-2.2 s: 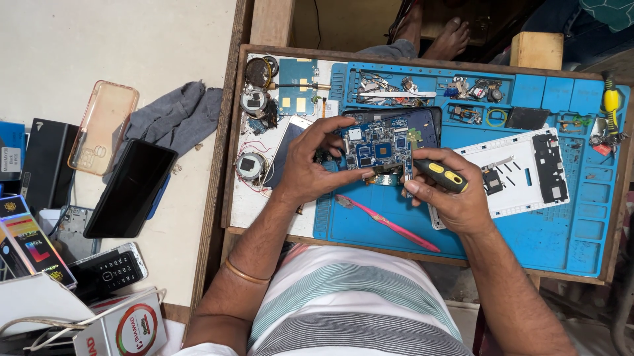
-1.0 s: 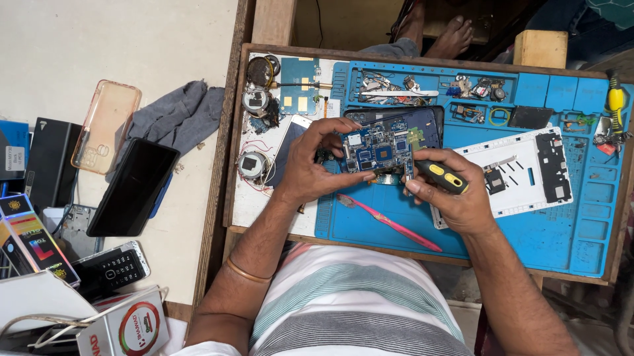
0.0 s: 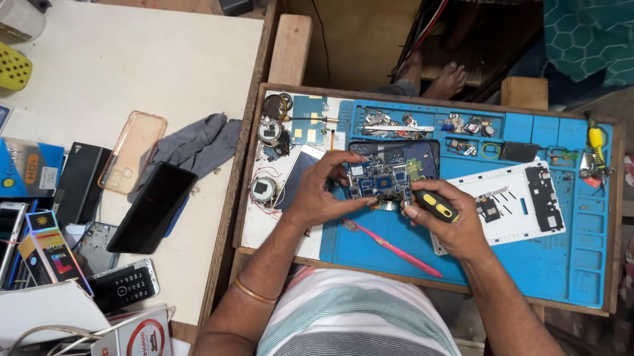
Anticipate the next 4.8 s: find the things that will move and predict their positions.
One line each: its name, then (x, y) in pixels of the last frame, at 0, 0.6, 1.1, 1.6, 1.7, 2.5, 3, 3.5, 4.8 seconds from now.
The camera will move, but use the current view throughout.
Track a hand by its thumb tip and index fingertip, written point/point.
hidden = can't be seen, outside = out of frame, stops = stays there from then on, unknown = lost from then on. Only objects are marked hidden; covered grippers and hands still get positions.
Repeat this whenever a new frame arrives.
black and yellow screwdriver: (434, 205) (434, 204) (436, 202) (437, 201) (440, 198) (426, 224) (420, 229) (453, 211) (452, 200)
left hand: (369, 204)/(357, 158) (371, 207)/(360, 161) (371, 208)/(358, 158) (371, 205)/(356, 157) (370, 203)/(354, 156) (375, 213)/(369, 162) (373, 212)/(366, 162) (369, 199)/(353, 154) (353, 178)/(359, 163)
right hand: (410, 211)/(410, 189) (410, 211)/(410, 187) (411, 210)/(412, 186) (413, 207)/(413, 183) (417, 200)/(419, 179) (404, 223)/(409, 200) (400, 226)/(400, 205) (433, 205)/(436, 186) (428, 197)/(436, 179)

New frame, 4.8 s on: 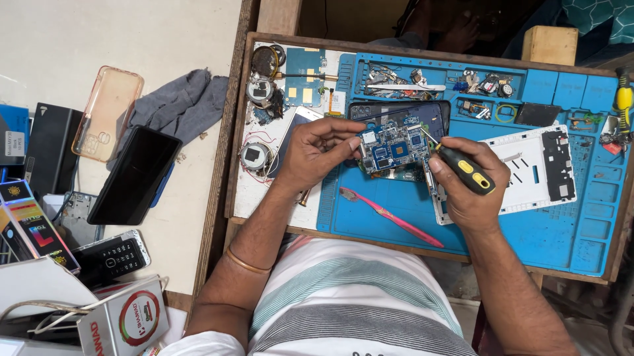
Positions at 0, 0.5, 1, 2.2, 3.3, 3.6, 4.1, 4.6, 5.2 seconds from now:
left hand: (353, 144)/(360, 127) (352, 144)/(358, 130) (353, 144)/(357, 132) (352, 146)/(357, 133) (351, 145)/(356, 133) (361, 151)/(364, 127) (375, 184)/(372, 116) (376, 180)/(368, 120) (375, 180)/(367, 127)
right hand: (434, 164)/(444, 144) (433, 164)/(443, 145) (433, 166)/(441, 147) (426, 170)/(434, 149) (423, 172)/(429, 150) (429, 166)/(436, 146) (432, 164)/(441, 142) unknown

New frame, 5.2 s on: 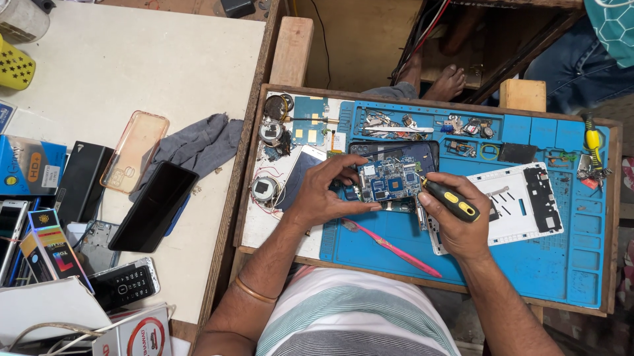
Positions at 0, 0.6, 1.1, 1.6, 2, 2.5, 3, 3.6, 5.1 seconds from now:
blue circuit board: (390, 181) (389, 176) (386, 171) (394, 181) (392, 181) (393, 181) (383, 169) (384, 168) (391, 182)
black and yellow screwdriver: (450, 199) (450, 197) (439, 215) (420, 223) (423, 222) (427, 222) (447, 209) (451, 208) (448, 202)
left hand: (374, 211)/(366, 163) (374, 208)/(363, 158) (371, 200)/(363, 150) (375, 211)/(373, 160) (375, 210)/(372, 159) (374, 210)/(372, 158) (369, 197)/(356, 148) (369, 198)/(357, 147) (371, 210)/(366, 159)
right hand: (423, 198)/(429, 179) (425, 195)/(431, 174) (418, 213)/(427, 190) (399, 222)/(401, 199) (404, 221)/(403, 201) (407, 222)/(405, 202) (426, 204)/(432, 184) (429, 202)/(434, 182) (421, 201)/(425, 181)

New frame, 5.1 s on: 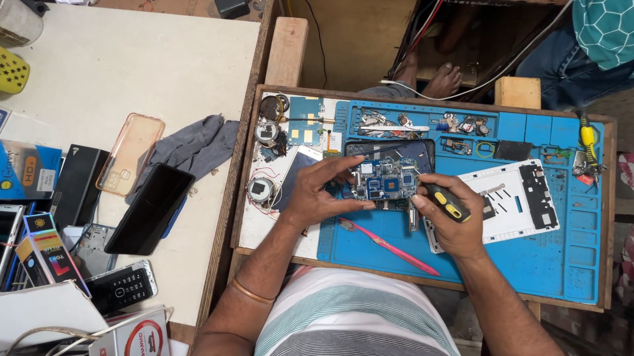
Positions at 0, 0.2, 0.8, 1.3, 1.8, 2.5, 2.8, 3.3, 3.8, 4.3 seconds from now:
blue circuit board: (387, 181) (389, 182) (395, 174) (403, 169) (415, 164) (403, 169) stops
black and yellow screwdriver: (444, 201) (446, 200) (452, 196) (459, 194) (470, 192) (459, 194) (459, 194) (465, 190) (434, 219) (434, 218)
left hand: (367, 210)/(361, 158) (369, 212)/(362, 159) outside outside (411, 202)/(395, 130) (395, 199)/(383, 139) (395, 200)/(383, 142) (393, 199)/(379, 148) stops
right hand: (417, 200)/(421, 179) (418, 200)/(422, 181) (424, 195)/(431, 175) (431, 189)/(442, 170) (442, 187)/(453, 169) (432, 191)/(439, 172) (432, 191)/(438, 172) (440, 186)/(449, 168) (412, 214)/(417, 187) (414, 212)/(416, 189)

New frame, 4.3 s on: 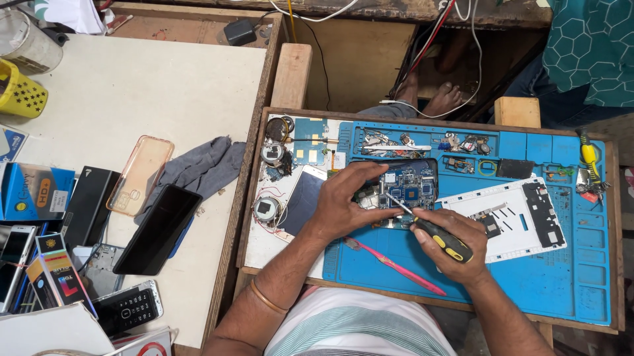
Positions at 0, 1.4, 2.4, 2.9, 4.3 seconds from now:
black and yellow screwdriver: (439, 236) (475, 216) (439, 235) (441, 237) (449, 232)
right hand: (419, 231)/(419, 208) (455, 209)/(456, 190) (417, 232)/(420, 211) (421, 231)/(422, 210) (429, 226)/(433, 207)

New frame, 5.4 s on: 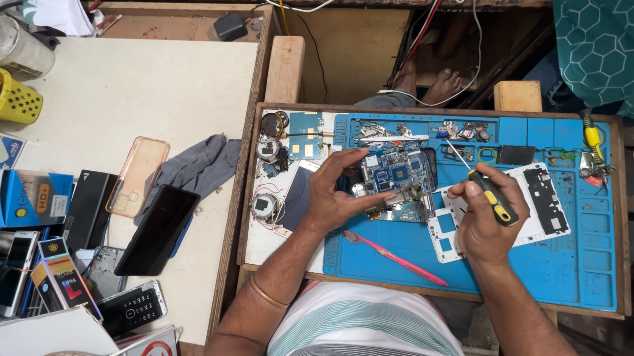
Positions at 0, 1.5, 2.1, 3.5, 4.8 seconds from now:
blue circuit board: (395, 172) (395, 174) (402, 175) (399, 177) (421, 178)
black and yellow screwdriver: (489, 195) hidden (478, 199) (463, 196) (471, 198)
left hand: (388, 200)/(368, 153) (390, 205)/(364, 157) (392, 203)/(374, 155) (391, 205)/(372, 158) (470, 298)/(484, 285)

